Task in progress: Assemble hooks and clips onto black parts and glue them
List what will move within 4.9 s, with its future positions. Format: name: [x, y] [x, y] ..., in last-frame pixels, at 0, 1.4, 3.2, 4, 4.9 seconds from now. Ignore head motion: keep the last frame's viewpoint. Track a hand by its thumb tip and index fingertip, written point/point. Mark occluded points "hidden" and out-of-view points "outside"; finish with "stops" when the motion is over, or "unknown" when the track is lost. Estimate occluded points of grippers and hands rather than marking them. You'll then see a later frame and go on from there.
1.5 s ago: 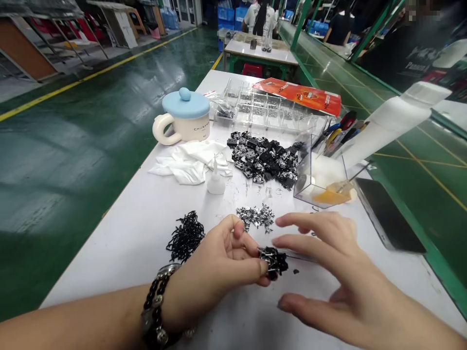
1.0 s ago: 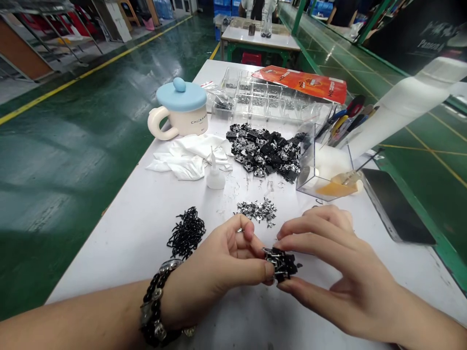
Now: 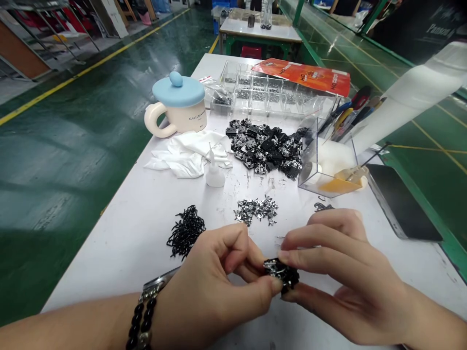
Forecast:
black part with silver fittings: [282, 275] [280, 270] hidden [298, 307] [308, 340]
small silver clip: hidden hidden [208, 224] [305, 285] hidden
left hand: [277, 282]/[231, 271] [280, 272]/[234, 262] unknown
right hand: [293, 280]/[287, 265] [284, 284]/[284, 255] [220, 219]/[219, 226] [338, 302]/[316, 300] [311, 331]/[298, 324]

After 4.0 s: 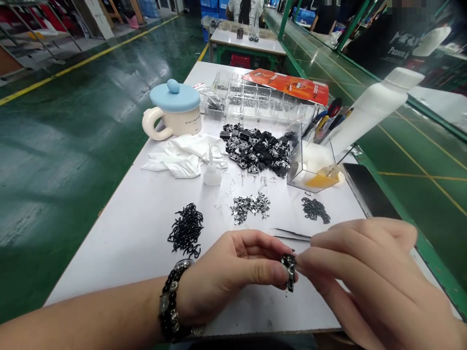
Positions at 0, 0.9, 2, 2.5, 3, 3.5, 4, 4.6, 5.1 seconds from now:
black part with silver fittings: [289, 271] [297, 294] [290, 279] [293, 277] [289, 271] [288, 266] [283, 259] [281, 255] [283, 261]
small black hook: hidden hidden hidden hidden [322, 201] [325, 219] [295, 266] hidden hidden
left hand: [297, 279]/[293, 255] [298, 320]/[295, 283] [291, 272]/[299, 257] [293, 276]/[298, 258] [288, 266]/[291, 252] [287, 265]/[290, 248] [288, 259]/[283, 245] [290, 256]/[281, 242] [288, 258]/[285, 247]
right hand: [318, 264]/[301, 263] [299, 288]/[289, 283] [328, 217]/[327, 218] [313, 214]/[314, 219] [334, 207]/[323, 203] [329, 220]/[336, 216] [296, 277]/[308, 272] [299, 258]/[297, 265] [308, 268]/[294, 269]

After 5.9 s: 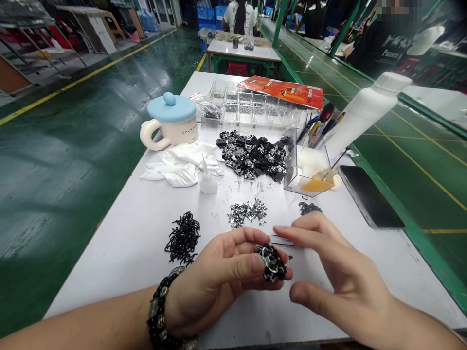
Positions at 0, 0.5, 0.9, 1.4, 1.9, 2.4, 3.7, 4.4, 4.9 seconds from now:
black part with silver fittings: [271, 262] [280, 260] [275, 271] [266, 261] [270, 261] [263, 259] stops
small white glue bottle: [208, 180] [208, 180] [208, 180] [208, 180] [208, 180] [208, 180] hidden [320, 237] [322, 238]
left hand: [271, 259]/[271, 244] [279, 311]/[278, 231] [259, 271]/[284, 265] [268, 266]/[272, 261] [276, 273]/[278, 277] [271, 268]/[267, 260] [264, 260]/[262, 253] stops
right hand: [288, 289]/[279, 230] [291, 268]/[277, 247] [280, 272]/[271, 258] [277, 264]/[273, 256] [277, 259]/[283, 268] [266, 249]/[275, 254] unknown

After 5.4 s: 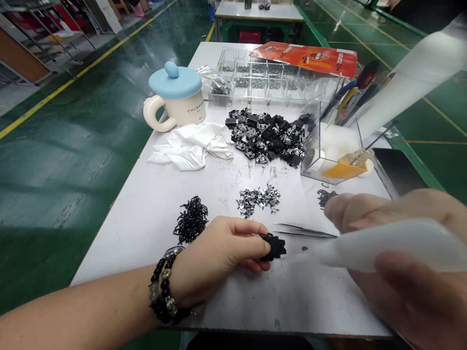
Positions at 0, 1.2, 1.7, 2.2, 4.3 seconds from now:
small white glue bottle: [387, 248] [227, 161] stops
thin black applicator stick: hidden hidden [372, 144] [334, 205] [339, 239]
right hand: [377, 253]/[363, 242] [229, 170]/[230, 150] [386, 132]/[398, 113] [392, 180]/[422, 152] [372, 222]/[406, 205]

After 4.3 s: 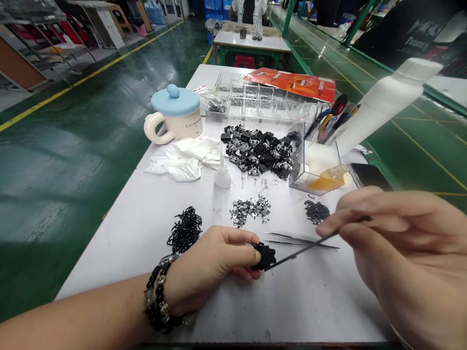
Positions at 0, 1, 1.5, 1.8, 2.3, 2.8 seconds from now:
thin black applicator stick: [315, 244] [307, 229] [327, 199] [338, 183] [353, 161] [353, 161]
right hand: [338, 229]/[357, 215] [329, 217]/[345, 204] unknown

